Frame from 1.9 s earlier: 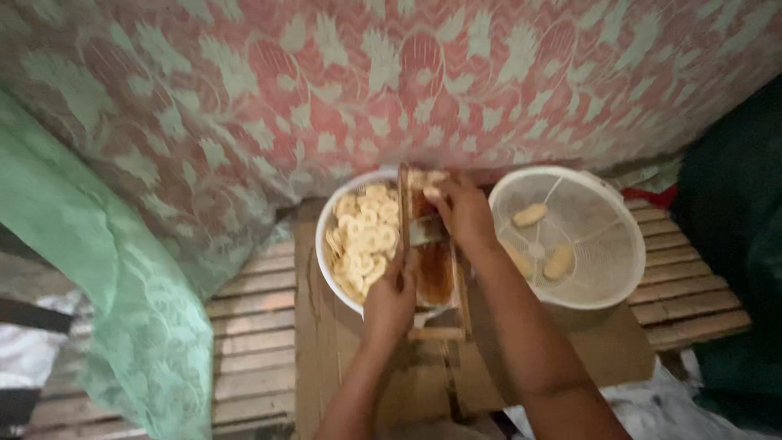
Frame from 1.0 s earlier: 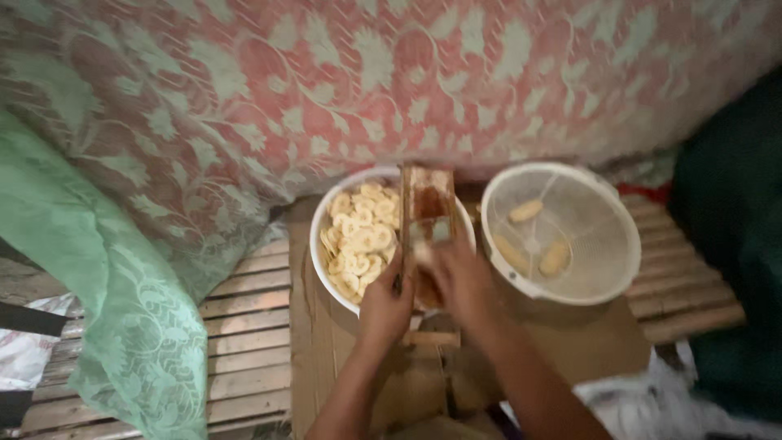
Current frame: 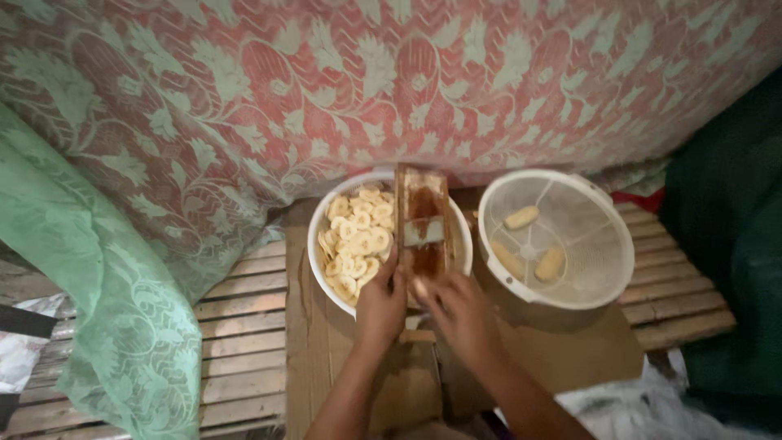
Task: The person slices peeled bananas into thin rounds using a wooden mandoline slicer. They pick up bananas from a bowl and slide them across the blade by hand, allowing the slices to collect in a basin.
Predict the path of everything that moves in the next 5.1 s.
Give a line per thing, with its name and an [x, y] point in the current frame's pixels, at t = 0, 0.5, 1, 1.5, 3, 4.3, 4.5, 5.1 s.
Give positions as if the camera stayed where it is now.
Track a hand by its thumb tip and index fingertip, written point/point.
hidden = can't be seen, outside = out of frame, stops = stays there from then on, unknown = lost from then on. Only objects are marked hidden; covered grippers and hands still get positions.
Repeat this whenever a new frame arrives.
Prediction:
wooden mandoline slicer: [424, 252] [420, 249] [422, 250] [421, 253] [370, 220] [428, 255] stops
peeled banana piece: [420, 287] [415, 287] [418, 278] [419, 265] [386, 154] [420, 251] [419, 239] [440, 236]
left hand: [403, 265]/[396, 242] [397, 264]/[390, 241] [400, 266]/[391, 245] [399, 268]/[392, 245] [328, 222]/[344, 210] [401, 270]/[396, 247] [403, 269]/[399, 245] [408, 272]/[400, 248]
right hand: [428, 297]/[428, 279] [423, 294]/[424, 277] [431, 293]/[421, 273] [429, 279]/[424, 264] [403, 317]/[401, 302] [428, 256]/[423, 246] [427, 248]/[424, 230] [440, 244]/[445, 226]

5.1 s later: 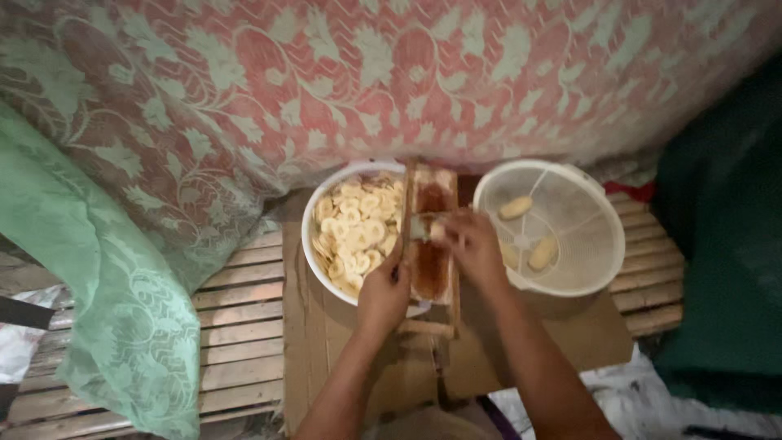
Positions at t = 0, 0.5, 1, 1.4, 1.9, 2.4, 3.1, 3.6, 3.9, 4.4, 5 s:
peeled banana piece: [437, 230] [420, 263] [417, 252] [422, 222] [435, 222] [438, 218] [426, 253] [419, 241] [419, 229] hidden hidden
right hand: [438, 238]/[443, 220] [420, 274]/[422, 252] [421, 263]/[422, 244] [425, 233]/[430, 214] [434, 227]/[439, 210] [435, 221]/[441, 207] [426, 257]/[427, 242] [422, 245]/[426, 236] [420, 235]/[421, 222] [420, 246]/[422, 232] [422, 250]/[422, 236]

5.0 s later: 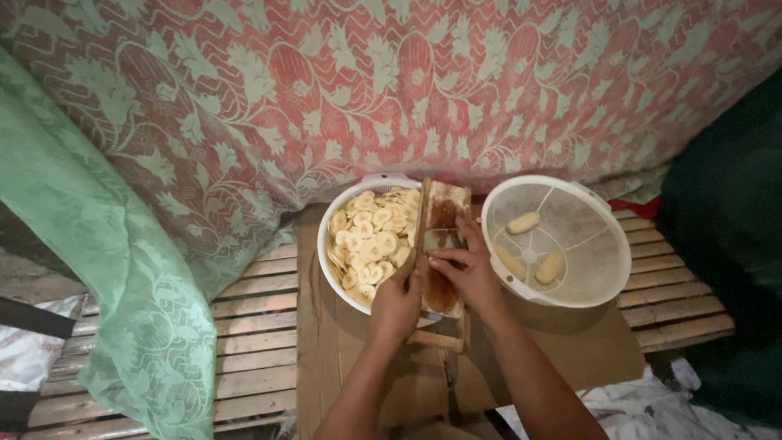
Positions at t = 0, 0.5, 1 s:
right hand: [434, 264]/[434, 250] [438, 232]/[439, 221] [515, 180]/[513, 174]

